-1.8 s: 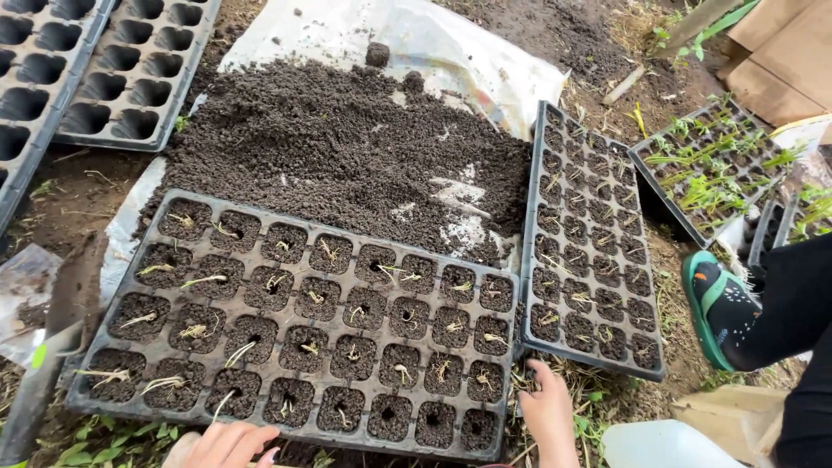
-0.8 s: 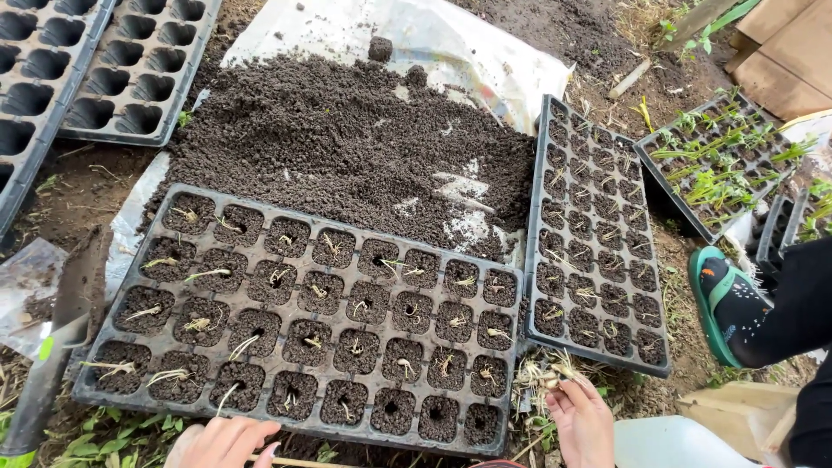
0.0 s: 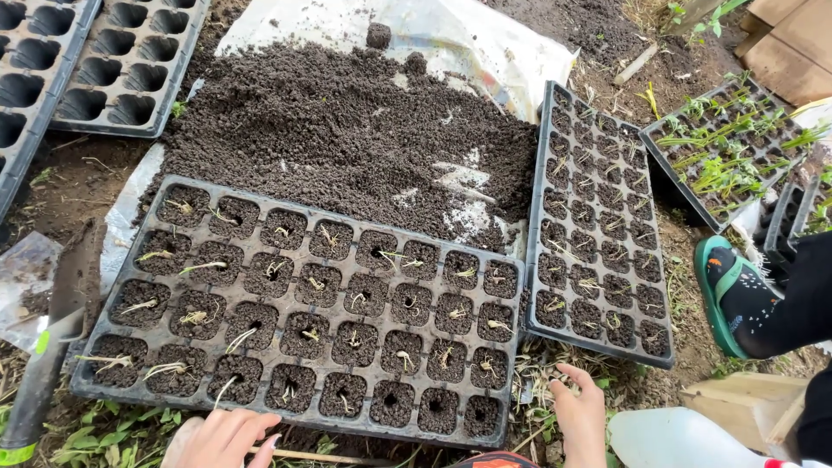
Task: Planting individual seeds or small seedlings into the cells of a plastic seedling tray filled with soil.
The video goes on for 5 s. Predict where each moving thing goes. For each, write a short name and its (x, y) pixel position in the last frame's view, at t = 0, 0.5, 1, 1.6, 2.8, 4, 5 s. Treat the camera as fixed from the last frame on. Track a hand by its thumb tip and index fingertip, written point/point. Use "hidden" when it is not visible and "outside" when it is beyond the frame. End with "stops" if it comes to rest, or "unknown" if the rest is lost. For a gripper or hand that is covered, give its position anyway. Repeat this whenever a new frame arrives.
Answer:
small pale seedling: hidden hidden (542, 360) (522, 378) (392, 404) (384, 407) (384, 407)
bulb seedling with dry papery skin: hidden hidden hidden hidden hidden (585, 392) (541, 380)
right hand: (556, 381)/(559, 363) (537, 365)/(530, 352) (544, 375)/(542, 365) (522, 386)/(515, 373) (400, 411)/(395, 407) (577, 389)/(568, 374) (540, 381)/(536, 371)

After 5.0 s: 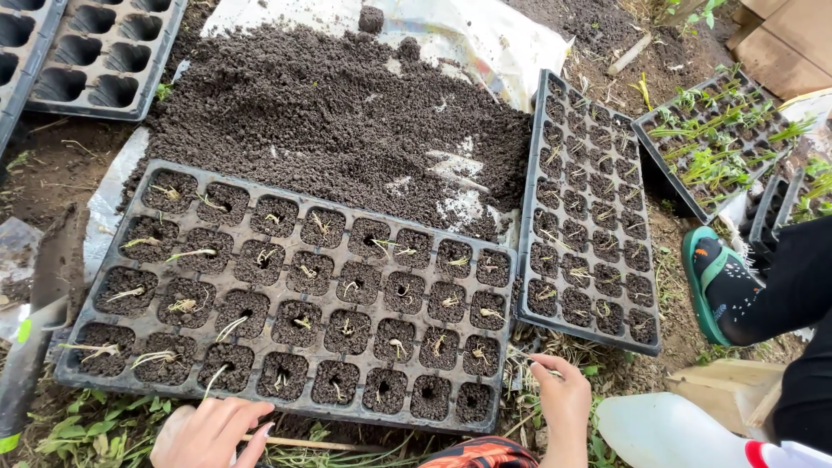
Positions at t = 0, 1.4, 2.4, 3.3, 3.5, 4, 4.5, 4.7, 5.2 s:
bulb seedling with dry papery skin: (536, 365) (393, 394) (357, 413) (344, 406) (343, 407) (340, 401) (339, 403) (337, 392) (310, 370)
left hand: (263, 429)/(270, 407) (344, 432)/(351, 376) (338, 426)/(338, 446) (331, 421)/(330, 440) (328, 423)/(333, 438) (323, 414)/(331, 432) (323, 414)/(330, 432) (319, 408)/(331, 425) (301, 385)/(315, 394)
right hand: (535, 367)/(531, 357) (422, 380)/(416, 402) (380, 387)/(380, 415) (334, 424)/(343, 421) (344, 412)/(343, 413) (353, 410)/(359, 410) (344, 418)/(344, 422) (336, 455)/(354, 459) outside/(299, 466)

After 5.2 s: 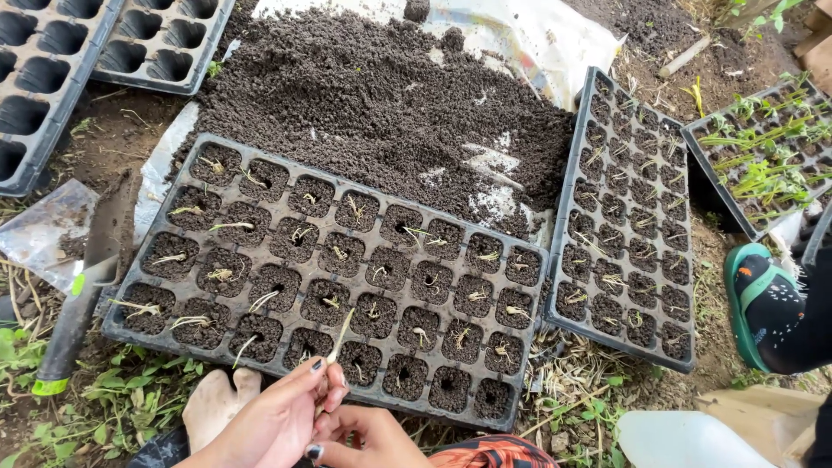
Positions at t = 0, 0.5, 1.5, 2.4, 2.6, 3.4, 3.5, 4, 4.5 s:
bulb seedling with dry papery skin: (334, 354) (326, 356) (369, 394) (337, 397) (336, 397) (336, 391) (336, 392) (343, 405) (340, 404)
left hand: (325, 367)/(337, 378) (310, 375)/(334, 380) (347, 417)/(363, 413) (336, 403)/(345, 394) (336, 398)/(341, 402) (329, 392)/(333, 395) (331, 392)/(334, 394) (336, 404)/(341, 405) (335, 404)/(338, 405)
right hand: (309, 449)/(317, 445) (432, 387)/(420, 394) (364, 396)/(351, 387) (345, 408)/(351, 402) (345, 405)/(346, 400) (374, 385)/(368, 396) (380, 385)/(372, 409) (351, 409)/(349, 397) (359, 461)/(347, 417)

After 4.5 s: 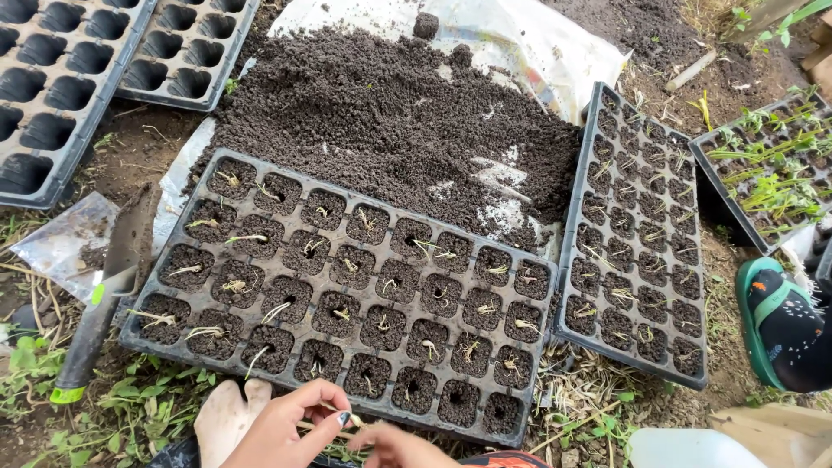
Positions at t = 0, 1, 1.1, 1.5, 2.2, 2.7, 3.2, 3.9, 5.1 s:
bulb seedling with dry papery skin: (348, 417) (359, 431) (358, 430) (360, 426) (348, 422) (353, 422) (355, 420) (345, 422) (338, 426)
left hand: (343, 417)/(346, 418) (345, 430)/(353, 431) (348, 430)/(356, 428) (348, 424)/(343, 430) (340, 410)/(322, 453) (345, 421)/(347, 421) (343, 423)/(340, 428) (335, 399)/(321, 457) (332, 396)/(307, 441)
right hand: outside/(354, 430) (368, 422)/(370, 451) (369, 427)/(372, 449) (367, 427)/(366, 446) (360, 430)/(360, 438) (362, 426)/(360, 436) (368, 424)/(365, 431) (365, 426)/(363, 437) (357, 436)/(357, 439)

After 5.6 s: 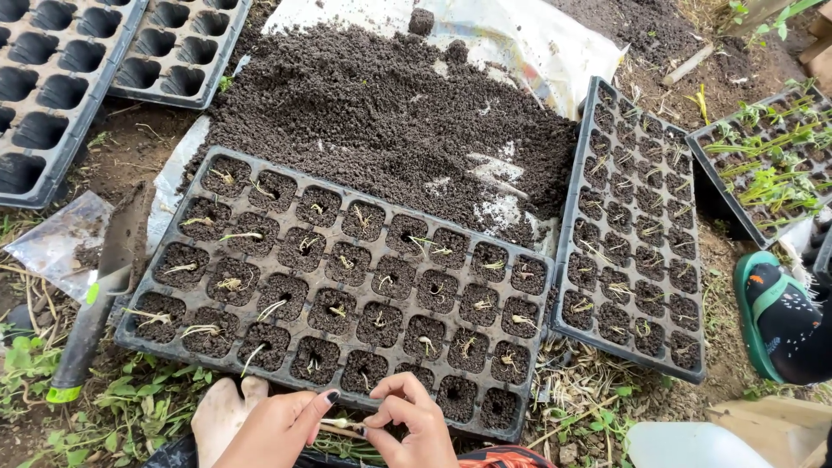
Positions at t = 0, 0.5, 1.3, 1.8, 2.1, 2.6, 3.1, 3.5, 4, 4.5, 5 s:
bulb seedling with dry papery skin: (338, 423) (348, 413) (337, 418) (349, 417) (351, 411) (340, 416) (342, 416) (340, 404) (347, 418) stops
left hand: (330, 393)/(308, 437) (334, 415)/(339, 413) (331, 396)/(304, 442) (341, 408)/(332, 416) (336, 418)/(343, 412) (327, 398)/(313, 434) (333, 397)/(313, 442) (325, 393)/(312, 432) (337, 406)/(314, 440) stops
right hand: (366, 424)/(378, 430) (377, 415)/(386, 423) (361, 423)/(371, 427) (364, 417)/(378, 425) (376, 412)/(385, 418) (360, 425)/(372, 428) (370, 417)/(382, 423) (405, 384)/(393, 387) (367, 413)/(370, 432) (362, 433)/(381, 429) (369, 428)/(385, 427)

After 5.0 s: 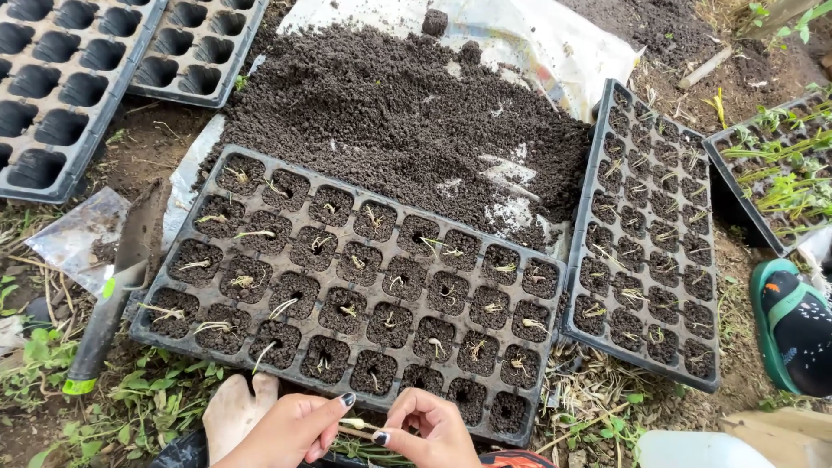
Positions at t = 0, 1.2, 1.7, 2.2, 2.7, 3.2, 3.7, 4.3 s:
bulb seedling with dry papery skin: (355, 423) (350, 415) (362, 425) (482, 406) (468, 399) stops
left hand: (347, 401)/(327, 446) (344, 406)/(336, 417) (356, 427)/(367, 402) (344, 414)/(360, 388) (343, 415)/(360, 389) (343, 413)/(361, 390) (340, 411)/(356, 389) (315, 408)/(334, 388)
right hand: (378, 431)/(394, 430) (354, 417)/(355, 413) (374, 426)/(371, 418) (497, 417)/(492, 408) (474, 408)/(473, 405) (465, 407)/(464, 399) (466, 411)/(469, 395) (584, 400)/(582, 389)

